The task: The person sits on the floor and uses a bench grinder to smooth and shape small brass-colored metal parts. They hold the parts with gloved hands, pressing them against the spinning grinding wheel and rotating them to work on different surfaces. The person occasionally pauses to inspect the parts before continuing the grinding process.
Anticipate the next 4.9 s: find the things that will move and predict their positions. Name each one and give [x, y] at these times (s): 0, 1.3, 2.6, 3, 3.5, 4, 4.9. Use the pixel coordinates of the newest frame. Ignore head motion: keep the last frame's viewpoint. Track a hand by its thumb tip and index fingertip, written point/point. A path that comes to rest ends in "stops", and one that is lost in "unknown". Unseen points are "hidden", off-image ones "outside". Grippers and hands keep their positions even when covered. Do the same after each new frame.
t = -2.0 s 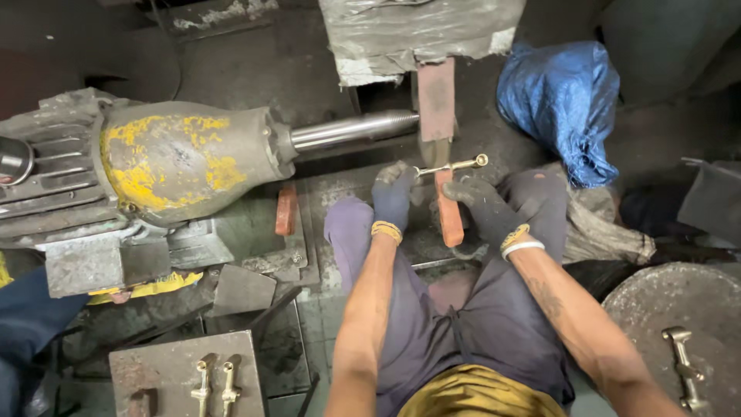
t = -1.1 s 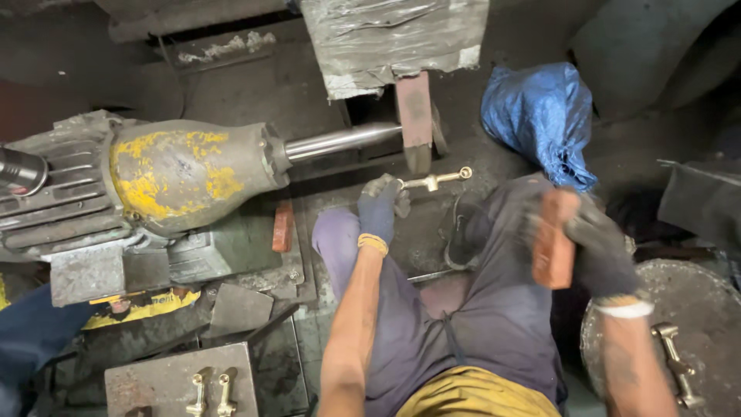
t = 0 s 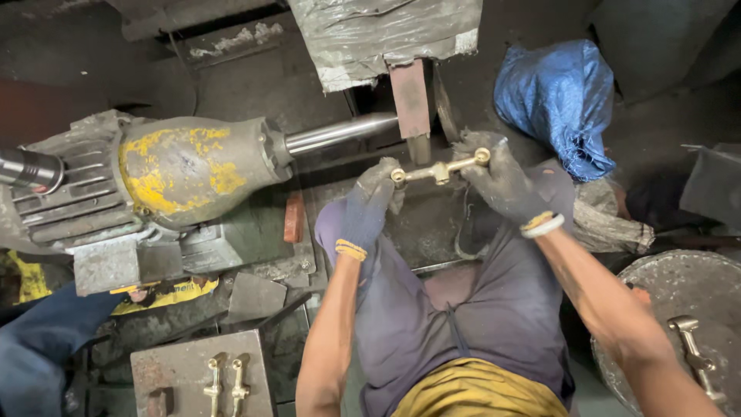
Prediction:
brass pipe fitting: [440, 170] [440, 159] [442, 155] [443, 157] [438, 159] [447, 161] [439, 162]
left hand: [389, 180]/[398, 173] [393, 164]/[400, 169] [396, 157]/[402, 164] [394, 158]/[402, 168] [393, 162]/[405, 173] stops
right hand: [469, 169]/[467, 144] [459, 150]/[460, 139] [461, 146]/[463, 147] [462, 158]/[465, 143] [455, 153]/[456, 157] [466, 159]/[467, 150] [456, 156]/[458, 153]

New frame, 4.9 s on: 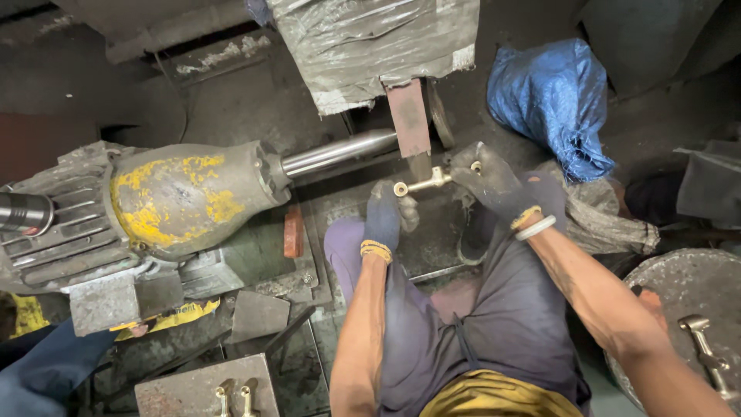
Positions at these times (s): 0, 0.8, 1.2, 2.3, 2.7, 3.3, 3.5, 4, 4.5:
right hand: [455, 172]/[457, 169] [452, 170]/[458, 159] [458, 171]/[452, 164] [460, 166]/[462, 155] [458, 164]/[461, 169] [463, 164]/[461, 158] [463, 160]/[461, 155] [449, 157]/[454, 165] [451, 156]/[452, 156]

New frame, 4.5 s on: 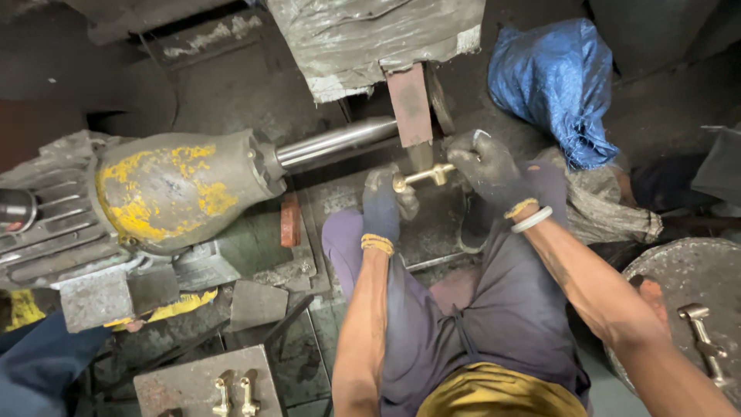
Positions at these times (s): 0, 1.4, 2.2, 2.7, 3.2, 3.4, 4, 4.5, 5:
brass pipe fitting: [438, 173] [490, 333] [477, 231] [442, 170] [440, 169] [444, 173] [442, 167] [451, 161] [447, 161]
left hand: [389, 168]/[393, 174] [464, 297]/[492, 258] [419, 234]/[427, 220] [394, 177]/[401, 177] [390, 173]/[399, 183] [393, 178]/[402, 182] [396, 172]/[401, 180] [400, 169]/[405, 166] [401, 168]/[407, 177]
right hand: [456, 154]/[457, 154] [489, 369]/[464, 339] [509, 235]/[513, 205] [465, 164]/[470, 146] [460, 167]/[457, 162] [464, 165]/[465, 156] [459, 157]/[469, 162] [473, 155]/[476, 137] [465, 150]/[470, 152]

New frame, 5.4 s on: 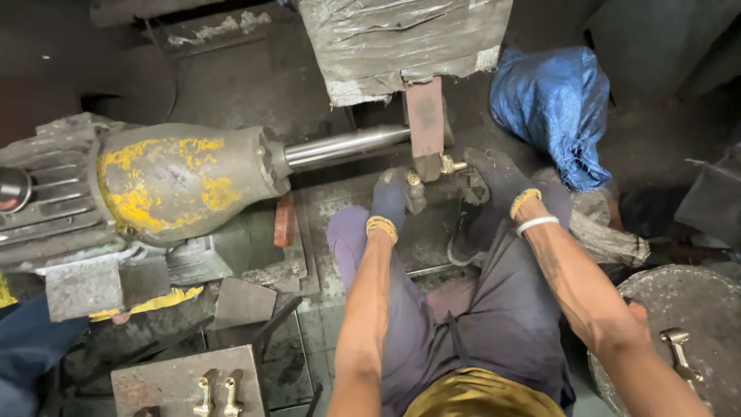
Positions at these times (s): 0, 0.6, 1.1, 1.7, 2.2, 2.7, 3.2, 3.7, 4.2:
brass pipe fitting: [448, 167] [495, 306] [529, 336] [540, 326] [493, 226] [460, 173] [459, 166] [463, 162] [466, 163]
left hand: [404, 168]/[408, 177] [463, 240]/[473, 231] [511, 267]/[520, 241] [489, 260]/[504, 241] [445, 243]/[451, 216] [425, 188]/[417, 184] [428, 181]/[425, 184] [438, 184]/[432, 184] [442, 188]/[436, 186]
right hand: [478, 171]/[469, 153] [508, 362]/[498, 314] [517, 412]/[505, 348] [562, 381]/[557, 337] [534, 205]/[523, 203] [490, 149]/[486, 144] [482, 140]/[478, 138] [483, 135]/[479, 131] [489, 140]/[485, 137]

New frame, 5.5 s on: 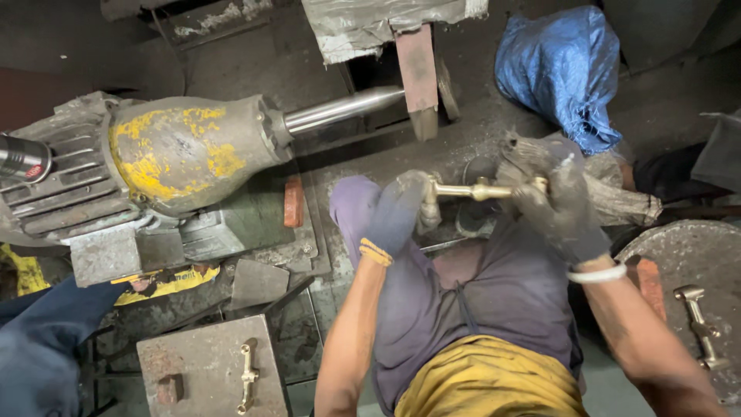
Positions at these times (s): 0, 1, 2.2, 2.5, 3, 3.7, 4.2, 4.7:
brass pipe fitting: [480, 191] [454, 126] [457, 121] [455, 139] [496, 214] [486, 226] [451, 187] [416, 135]
left hand: [421, 179]/[432, 188] [426, 154]/[418, 147] [437, 152]/[426, 148] [432, 166]/[422, 159] [451, 226]/[452, 201] [480, 245]/[486, 217] [418, 179]/[417, 160] [386, 132]/[391, 122]
right hand: [527, 183]/[520, 183] [475, 93]/[471, 97] [476, 94]/[472, 94] [478, 127]/[469, 110] [557, 213]/[551, 197] [511, 230]/[507, 203] [485, 192]/[482, 176] [443, 136]/[453, 124]

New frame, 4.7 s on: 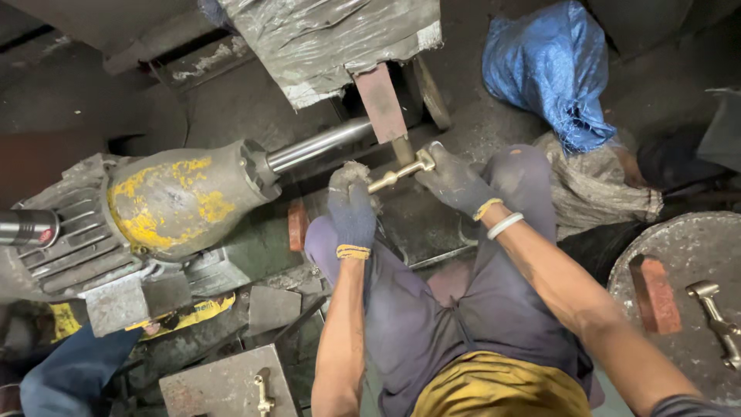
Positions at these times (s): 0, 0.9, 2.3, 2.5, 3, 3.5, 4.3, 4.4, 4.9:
brass pipe fitting: [390, 178] [383, 171] [396, 198] [414, 247] [418, 272] [422, 267] [416, 191] [418, 184] [410, 167]
left hand: [359, 181]/[363, 172] [351, 157]/[359, 160] [358, 187]/[366, 182] [370, 248]/[378, 243] [370, 279]/[374, 267] [375, 281]/[381, 267] [411, 211]/[404, 186] [410, 200]/[407, 177] [389, 170]/[388, 153]
right hand: [420, 175]/[428, 161] [408, 170]/[418, 170] [423, 201]/[426, 195] [446, 238]/[443, 212] [460, 250]/[460, 238] [472, 240]/[467, 212] [435, 171]/[421, 164] [433, 165]/[421, 159] [429, 150]/[420, 140]

